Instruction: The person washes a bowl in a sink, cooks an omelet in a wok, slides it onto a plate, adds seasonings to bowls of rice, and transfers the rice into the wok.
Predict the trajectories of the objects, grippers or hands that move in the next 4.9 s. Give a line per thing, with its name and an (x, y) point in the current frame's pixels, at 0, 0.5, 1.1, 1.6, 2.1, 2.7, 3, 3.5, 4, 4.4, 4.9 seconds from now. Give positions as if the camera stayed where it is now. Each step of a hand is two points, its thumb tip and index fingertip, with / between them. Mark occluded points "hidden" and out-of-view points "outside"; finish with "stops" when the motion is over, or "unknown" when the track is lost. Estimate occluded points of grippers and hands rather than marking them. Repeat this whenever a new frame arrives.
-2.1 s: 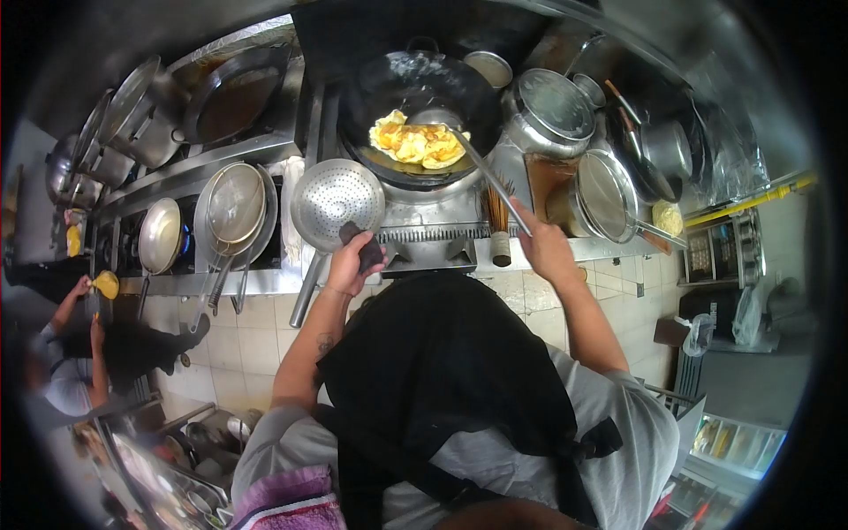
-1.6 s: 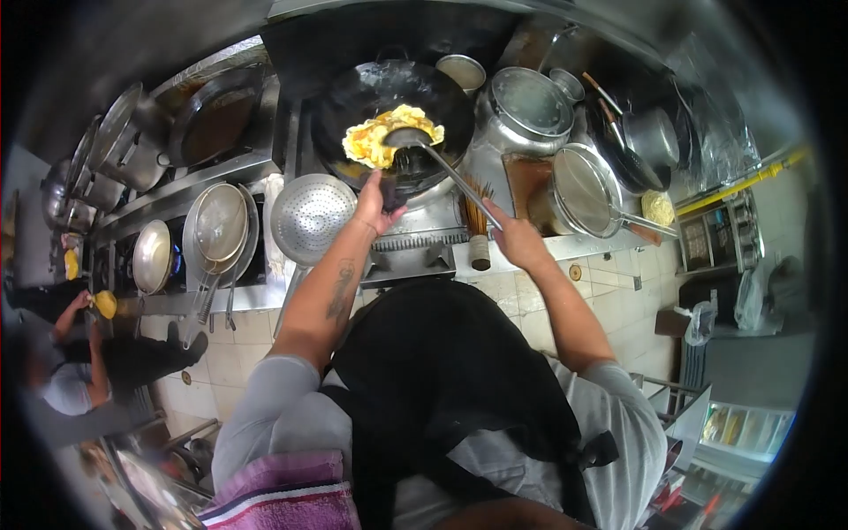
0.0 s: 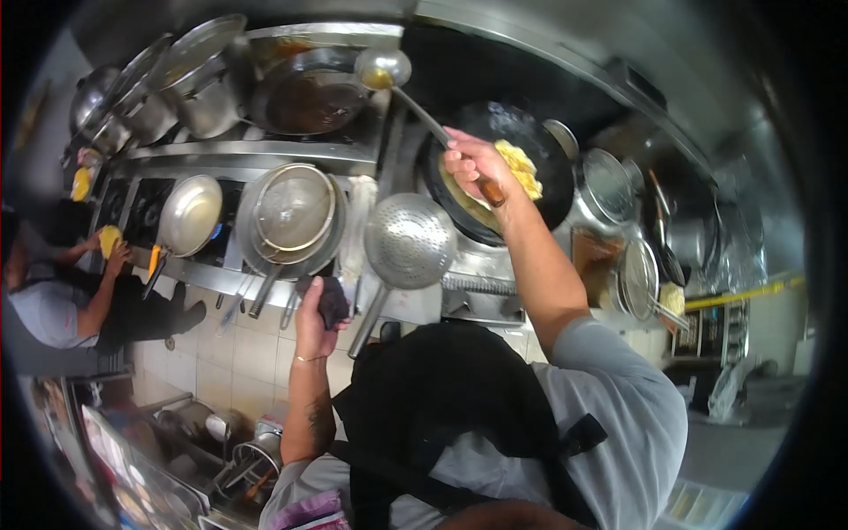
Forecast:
black wok: (504, 166) (504, 166) (504, 166) (504, 166) (504, 166) (509, 176) (506, 194) (507, 201) (502, 196) (476, 212) (493, 220)
long steel ladle: (421, 114) (582, 181) (563, 206) (563, 237) (567, 253) (605, 269) (582, 292) (575, 295) (574, 297) (574, 300) (573, 294)
dark pot-holder cloth: (330, 301) (430, 301) (471, 304) (463, 301) (488, 269) (507, 240) (496, 274) (483, 289) (482, 271) (447, 294) (462, 304)
yellow omelet: (518, 170) (518, 170) (518, 170) (528, 206) (538, 193) (519, 180) (524, 191) (502, 201) (482, 202) (499, 225) (508, 214)
left hand: (315, 274)/(337, 284) (424, 273)/(439, 287) (475, 281)/(481, 294) (466, 277)/(473, 291) (490, 240)/(495, 259) (515, 216)/(511, 222) (495, 252)/(500, 255) (485, 269)/(487, 272) (483, 253)/(486, 259) (454, 276)/(455, 284) (464, 284)/(468, 293)
right hand: (453, 141)/(444, 125) (584, 208)/(589, 183) (574, 257)/(574, 226) (596, 292)/(585, 262) (596, 310)/(589, 279) (586, 319)/(608, 294) (575, 340)/(585, 316) (567, 343)/(578, 318) (565, 348)/(574, 324) (562, 350)/(574, 324) (562, 341)/(575, 314)

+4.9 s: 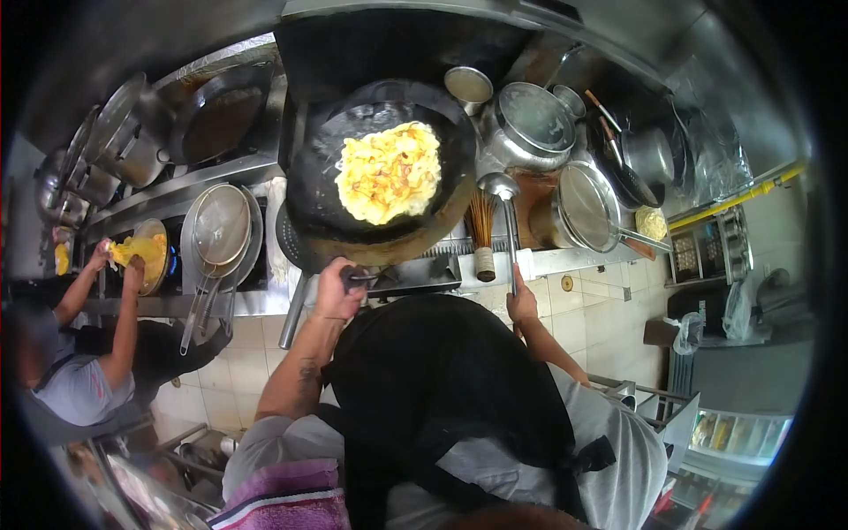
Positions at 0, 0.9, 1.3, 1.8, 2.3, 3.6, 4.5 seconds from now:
black wok: (380, 183) (379, 155) (393, 169) (405, 138) (405, 136) (404, 138) (281, 103)
dark pot-holder cloth: (351, 276) (357, 235) (363, 265) (391, 209) (392, 197) (396, 199) (280, 197)
yellow omelet: (388, 172) (368, 169) (399, 161) (398, 146) (401, 142) (400, 143) (278, 99)
left hand: (349, 255)/(354, 263) (356, 215)/(361, 224) (363, 247)/(369, 252) (391, 193)/(392, 197) (393, 181)/(393, 186) (393, 182)/(397, 187) (266, 175)/(284, 185)

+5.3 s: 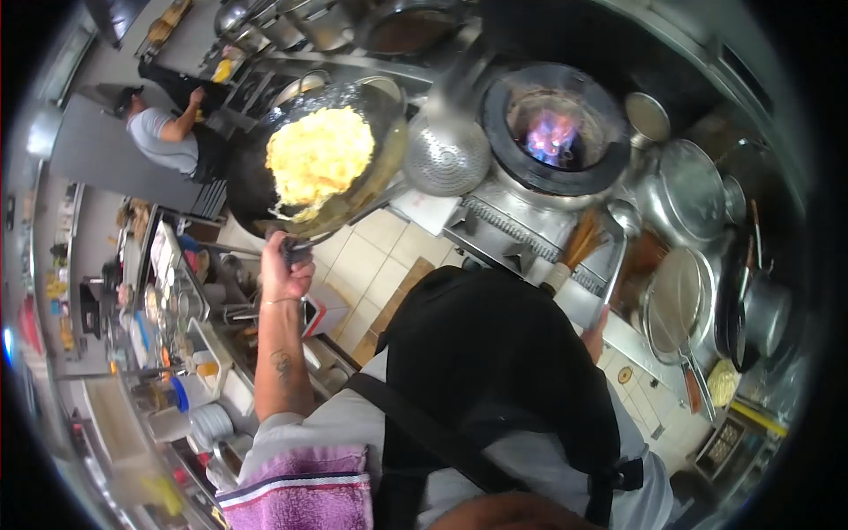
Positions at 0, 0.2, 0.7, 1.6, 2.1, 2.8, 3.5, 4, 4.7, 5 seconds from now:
black wok: (318, 162) (337, 153) (495, 128) (543, 111) stops
long steel ladle: (617, 265) (617, 262) (608, 275) (567, 149) (555, 143) (561, 162) (555, 178) (568, 159) (588, 150) (569, 142)
dark pot-holder cloth: (290, 249) (314, 247) (434, 188) (510, 168) (412, 204) (411, 207) (415, 206) (412, 205) stops
yellow omelet: (318, 158) (335, 146) (494, 117) (532, 119) (535, 112) stops
left hand: (287, 228)/(293, 237) (311, 228)/(316, 235) (440, 173)/(440, 180) (514, 145)/(513, 157) (424, 186)/(427, 198) stops
right hand: (592, 326)/(608, 304) (592, 323)/(607, 301) (578, 318)/(604, 297) (559, 194)/(578, 174) (545, 176)/(558, 159) (551, 214)/(569, 190) (545, 236)/(563, 212) (564, 199)/(580, 180) (581, 189)/(596, 170) (563, 175)/(575, 157)

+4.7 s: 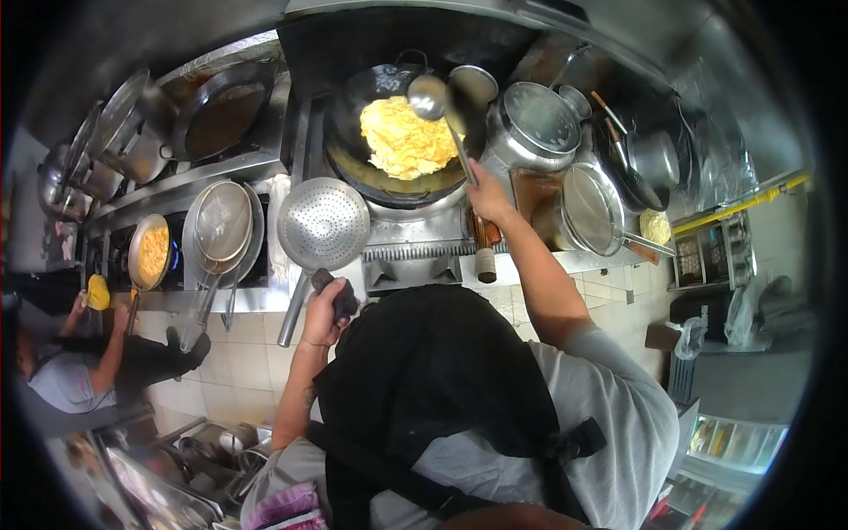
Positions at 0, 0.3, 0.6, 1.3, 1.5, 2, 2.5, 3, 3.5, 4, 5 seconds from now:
long steel ladle: (458, 146) (436, 148) (443, 144) (457, 155) (441, 153) (451, 143) (441, 154) (469, 182) (462, 175) (425, 170) (463, 165)
right hand: (472, 182)/(473, 158) (448, 179)/(446, 158) (461, 183)/(461, 153) (468, 192)/(469, 166) (456, 193)/(457, 165) (455, 180)/(457, 155) (454, 192)/(455, 167) (488, 231)/(488, 199) (480, 222)/(478, 196) (442, 207)/(439, 180) (476, 207)/(477, 180)

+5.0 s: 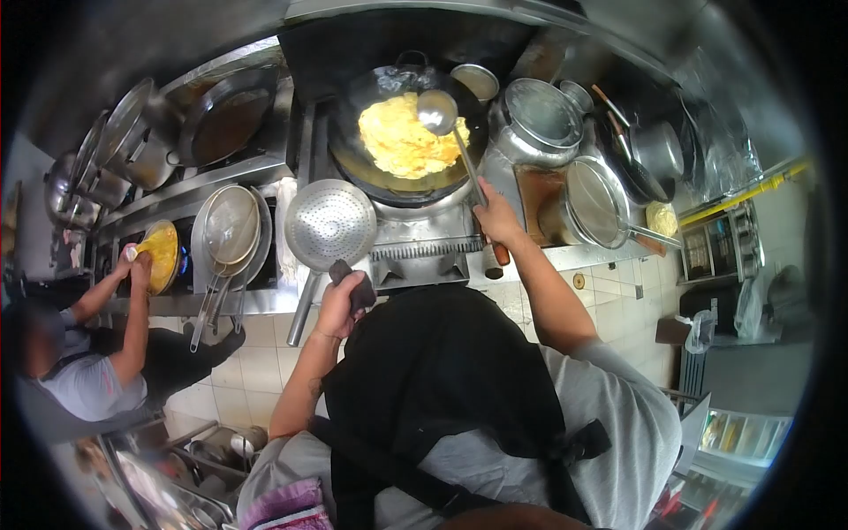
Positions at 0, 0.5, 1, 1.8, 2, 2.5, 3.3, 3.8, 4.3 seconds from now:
black wok: (408, 136) (408, 136) (408, 133) (390, 152) (400, 167) (392, 154) (392, 175) (399, 137) (410, 134)
long steel ladle: (466, 162) (459, 155) (525, 215) (525, 226) stops
dark pot-holder cloth: (359, 290) (391, 245) (390, 204) (358, 228) (380, 263) (377, 237) (358, 270) (386, 212) (400, 196)
yellow omelet: (411, 135) (411, 135) (413, 136) (371, 168) (399, 156) (376, 153) (400, 156) (402, 145) (414, 137)
left hand: (358, 268)/(364, 277) (389, 220)/(397, 234) (379, 177)/(392, 190) (360, 208)/(366, 211) (379, 244)/(384, 247) (375, 217)/(379, 222) (357, 250)/(364, 257) (386, 195)/(390, 199) (402, 181)/(403, 184)
right hand: (480, 203)/(480, 176) (474, 192)/(476, 160) (524, 267)/(535, 235) (530, 278)/(536, 248) (529, 278)/(538, 246) (529, 278)/(539, 247) stops

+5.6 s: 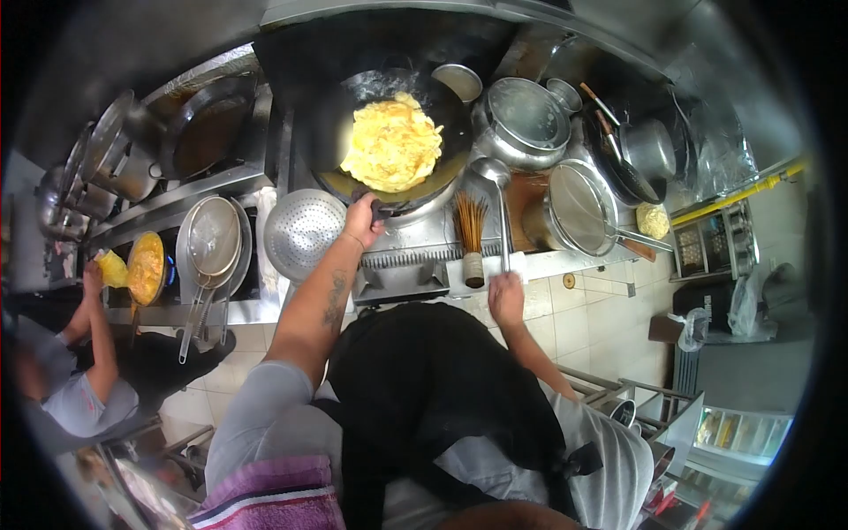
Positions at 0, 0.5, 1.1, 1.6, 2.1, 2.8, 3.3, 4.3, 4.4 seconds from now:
black wok: (390, 140) (402, 136) (403, 135) (402, 137) (397, 141) (374, 162) (361, 156) (173, 216) (168, 258)
dark pot-holder cloth: (376, 209) (374, 211) (372, 210) (374, 212) (373, 212) (356, 254) (333, 238) (195, 324) (197, 359)
yellow omelet: (391, 144) (405, 141) (406, 140) (404, 141) (398, 144) (360, 168) (342, 165) (121, 145) (151, 232)
left hand: (376, 191)/(378, 197) (377, 194)/(381, 199) (376, 193)/(382, 199) (376, 193)/(383, 199) (377, 193)/(381, 198) (351, 236)/(357, 239) (333, 223)/(335, 226) (182, 307)/(185, 307) (182, 342)/(188, 345)
right hand: (495, 278)/(492, 277) (456, 298)/(456, 299) (458, 293)/(458, 295) (460, 298)/(456, 303) (594, 441)/(529, 404) (535, 292)/(537, 277) (496, 310)/(509, 304) (502, 305)/(513, 297) (502, 301)/(512, 292)

